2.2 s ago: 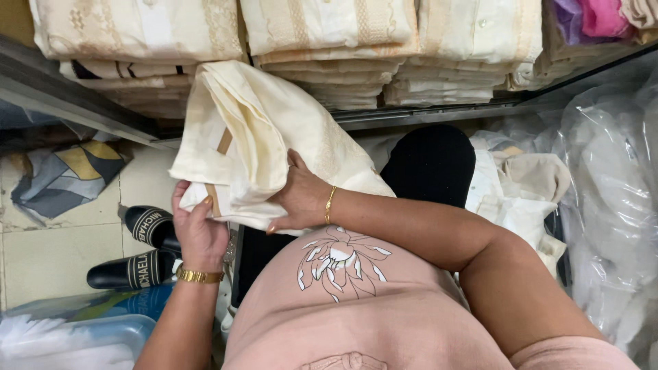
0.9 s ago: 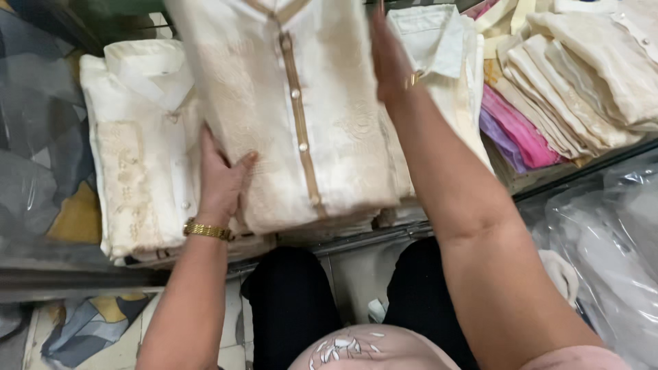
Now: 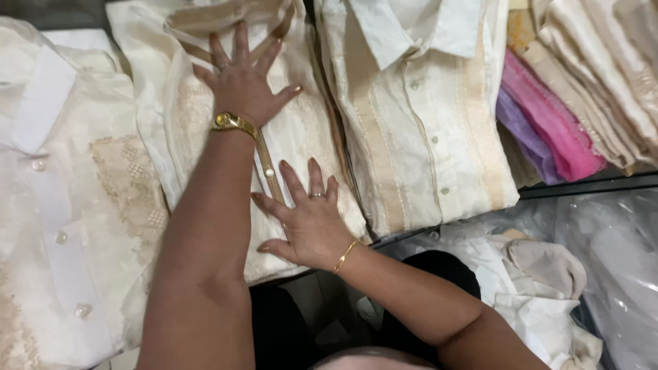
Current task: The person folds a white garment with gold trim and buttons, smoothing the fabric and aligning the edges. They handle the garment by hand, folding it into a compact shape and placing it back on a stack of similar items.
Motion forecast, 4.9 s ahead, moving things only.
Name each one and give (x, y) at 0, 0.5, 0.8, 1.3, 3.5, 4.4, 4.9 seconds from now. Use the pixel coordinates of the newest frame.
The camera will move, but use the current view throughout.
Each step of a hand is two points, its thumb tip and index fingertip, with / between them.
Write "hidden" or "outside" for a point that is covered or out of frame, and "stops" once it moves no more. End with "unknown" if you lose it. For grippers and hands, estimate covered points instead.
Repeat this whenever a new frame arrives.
cream embroidered shirt with white collar: hidden outside outside outside outside (372, 368) outside
left hand: (302, 94)/(278, 48) (298, 109)/(278, 50) (268, 290)/(243, 236) (261, 229)/(239, 272) unknown
right hand: (258, 257)/(257, 200) (256, 258)/(254, 200) (355, 302)/(359, 258) (566, 350)/(570, 329) outside (656, 274)/outside (440, 342)/(442, 346)

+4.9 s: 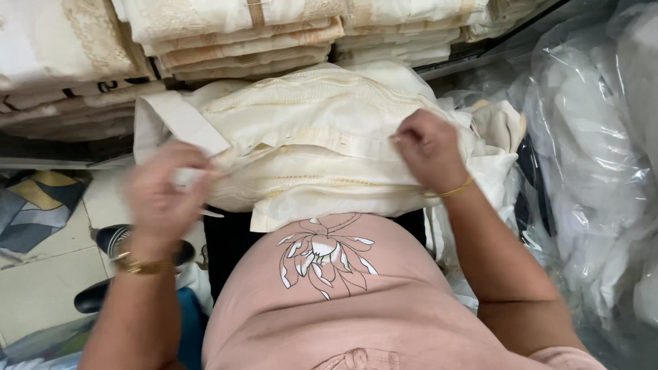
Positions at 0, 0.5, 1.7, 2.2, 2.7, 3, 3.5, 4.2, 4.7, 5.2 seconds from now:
cream embroidered shirt with white collar: (319, 144) (314, 135) (303, 138) (303, 137) (303, 135) (304, 133) (305, 135) (310, 136) (331, 139) (323, 140)
left hand: (209, 173)/(210, 172) (323, 187)/(328, 183) (337, 165)/(336, 157) (336, 158)/(332, 155) (332, 156)/(328, 152) (331, 160)/(330, 161) (332, 157)/(335, 139) (330, 152)/(331, 135) (314, 162)/(312, 160) (325, 167)/(322, 157)
right hand: (400, 141)/(400, 141) (352, 143)/(354, 140) (337, 152)/(336, 151) (334, 153)/(334, 152) (334, 156)/(332, 157) (331, 155)/(335, 154) (333, 156)/(340, 154) (407, 163)/(440, 127) (503, 154)/(502, 137) (338, 163)/(342, 139)

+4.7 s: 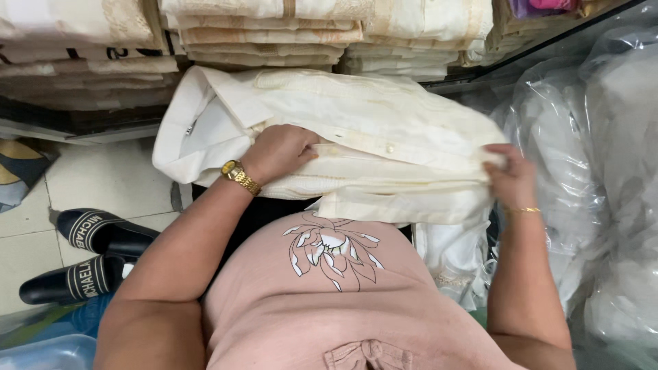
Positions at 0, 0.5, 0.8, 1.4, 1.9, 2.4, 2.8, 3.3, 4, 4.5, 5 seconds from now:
left hand: (316, 161)/(313, 159) (326, 167)/(323, 157) (327, 164)/(327, 163) (317, 162)/(321, 147) (320, 170)/(322, 146) (320, 168)/(322, 147) (317, 170)/(320, 152) (319, 173)/(319, 159) (267, 156)/(258, 142) (264, 155)/(260, 145) (270, 151)/(268, 148)
right hand: (488, 171)/(488, 156) (339, 164)/(345, 142) (338, 144)/(336, 143) (328, 157)/(326, 155) (326, 157)/(332, 156) (328, 157)/(332, 157) (330, 162)/(333, 161) (330, 167)/(331, 164) (289, 152)/(303, 133) (275, 124)/(277, 118) (271, 142)/(273, 142)

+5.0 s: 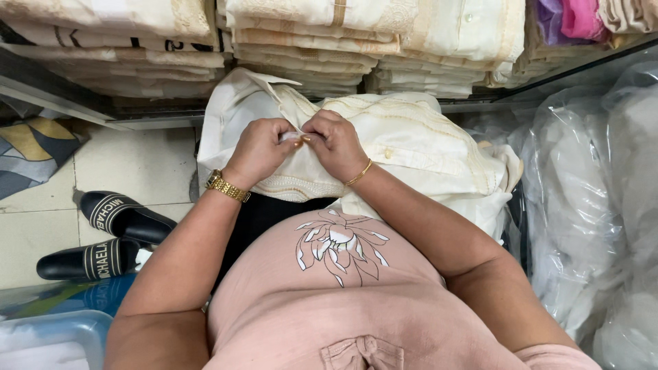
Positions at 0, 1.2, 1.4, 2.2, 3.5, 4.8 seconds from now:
left hand: (299, 149)/(297, 147) (300, 149)/(297, 150) (302, 151)/(295, 152) (295, 145)/(290, 128) (281, 141)/(279, 140) (280, 144)/(285, 144)
right hand: (302, 140)/(304, 141) (306, 147)/(309, 146) (308, 151)/(310, 149) (302, 128)/(300, 126) (291, 143)/(289, 140) (285, 148)/(285, 146)

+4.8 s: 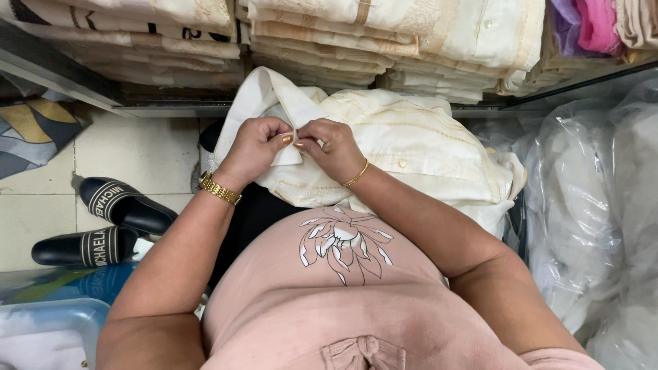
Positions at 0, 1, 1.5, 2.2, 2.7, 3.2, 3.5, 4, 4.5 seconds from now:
cream embroidered shirt with white collar: (360, 149) (361, 150) (360, 151) (369, 149) (374, 166) (361, 166) (360, 164) (348, 159) (373, 116)
left hand: (291, 141)/(296, 141) (287, 149)/(285, 153) (290, 151)/(289, 149) (250, 101)/(260, 80) (198, 164)/(219, 157) (243, 160)/(241, 162) (244, 166)/(239, 159) (175, 160)/(163, 157) (172, 80)/(174, 75)
right hand: (297, 146)/(296, 144) (292, 153)/(299, 147) (297, 154)/(299, 147) (416, 214)/(407, 179) (433, 241)/(430, 234) (435, 174)/(441, 165) (440, 142)/(446, 119) (414, 162)/(411, 117) (534, 79)/(537, 82)

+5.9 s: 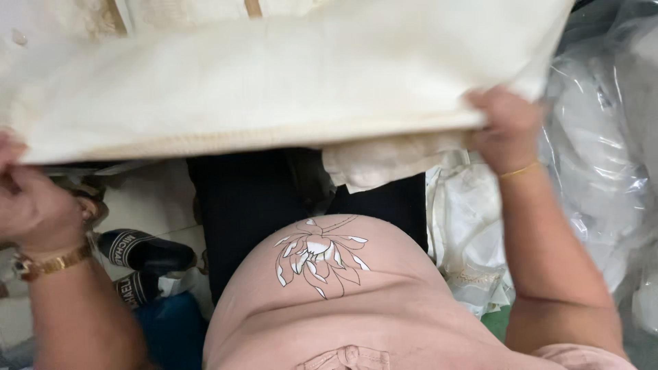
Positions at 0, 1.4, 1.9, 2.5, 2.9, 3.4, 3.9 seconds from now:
cream embroidered shirt with white collar: (288, 82) (283, 126) (287, 164) (284, 163) (277, 163) (272, 162) (271, 168)
left hand: (7, 171)/(24, 154) (78, 197)/(89, 195) (131, 258)/(135, 251) (272, 203)/(254, 167) (223, 191)/(192, 159) (182, 122)/(173, 125) (196, 159)/(207, 158)
right hand: (488, 120)/(473, 102) (455, 146)/(467, 120) (415, 226)/(406, 187) (352, 206)/(345, 167) (397, 144)/(414, 110) (306, 143)/(301, 128) (217, 166)/(190, 152)

